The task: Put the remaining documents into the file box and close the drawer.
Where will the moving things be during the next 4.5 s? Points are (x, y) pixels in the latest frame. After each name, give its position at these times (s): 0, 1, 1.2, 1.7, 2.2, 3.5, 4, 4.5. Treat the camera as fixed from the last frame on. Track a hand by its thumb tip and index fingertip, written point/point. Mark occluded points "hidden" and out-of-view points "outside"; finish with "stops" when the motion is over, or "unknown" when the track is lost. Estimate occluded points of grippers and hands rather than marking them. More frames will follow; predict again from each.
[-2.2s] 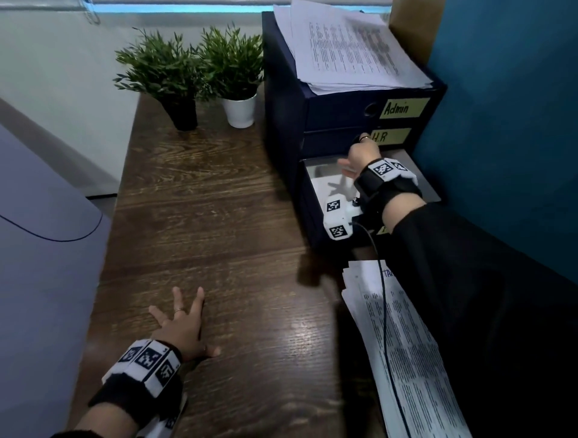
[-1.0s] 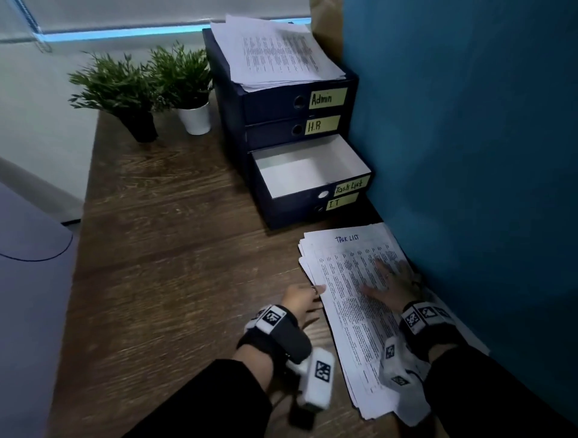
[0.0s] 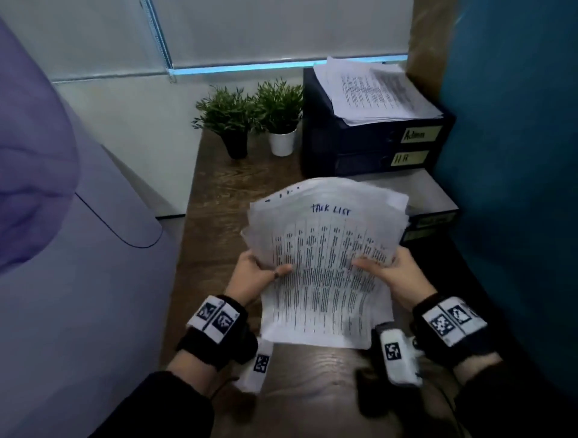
paper stack headed Task List: (323, 264) (311, 247) (304, 239) (308, 251) (302, 257) (311, 253) (329, 293) (439, 221)
left hand: (296, 265)/(288, 248) (226, 266)/(219, 251) (229, 251)/(218, 235) (241, 273)/(236, 254) (249, 272)/(247, 259) (281, 266)/(279, 252) (283, 258)/(284, 263) (273, 329)/(259, 282)
right hand: (351, 262)/(357, 236) (377, 209)/(379, 202) (383, 221)/(382, 213) (369, 260)/(370, 244) (347, 264)/(357, 241) (337, 260)/(338, 240) (377, 267)/(368, 261) (469, 248)/(458, 248)

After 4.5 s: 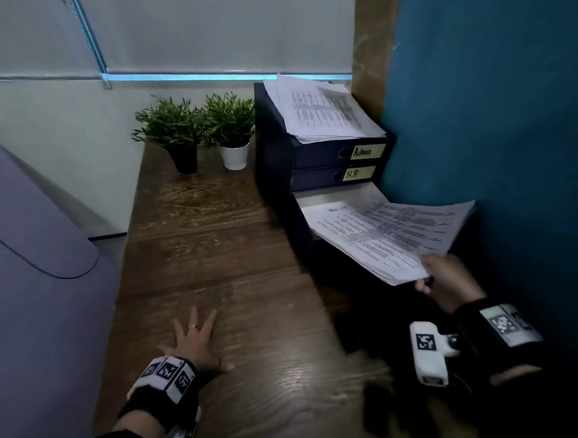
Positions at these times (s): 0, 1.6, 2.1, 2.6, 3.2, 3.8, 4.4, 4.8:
paper stack headed IT: (321, 110) (321, 110) hidden hidden (277, 246) (260, 259) (259, 258) (267, 276)
right hand: (417, 261)/(408, 261) (364, 179)/(361, 170) unknown

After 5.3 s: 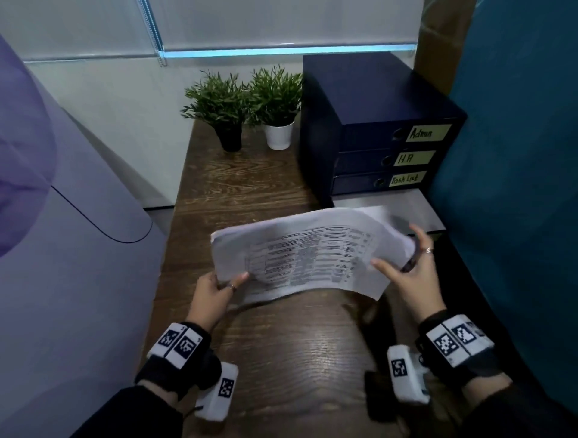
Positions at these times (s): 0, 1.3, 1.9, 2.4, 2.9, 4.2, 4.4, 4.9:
paper stack headed IT: (312, 256) (320, 253) (345, 274) (425, 238) (388, 208) (383, 214) (383, 214) hidden
navy drawer labeled IT: (402, 212) (402, 212) (402, 212) (402, 212) (402, 212) (384, 227) (387, 226) (373, 198)
left hand: (248, 274)/(244, 270) (285, 278)/(285, 274) (247, 236)/(258, 217) (279, 315)/(270, 285) (287, 322)/(265, 287) (283, 314)/(269, 289) (282, 316)/(268, 289) (283, 320)/(272, 290)
right hand: (368, 260)/(404, 222) (340, 280)/(344, 259) (410, 250)/(401, 241) (472, 267)/(462, 248) (406, 224)/(405, 215) (391, 244)/(392, 237) (402, 244)/(411, 235) (366, 212)/(378, 197)

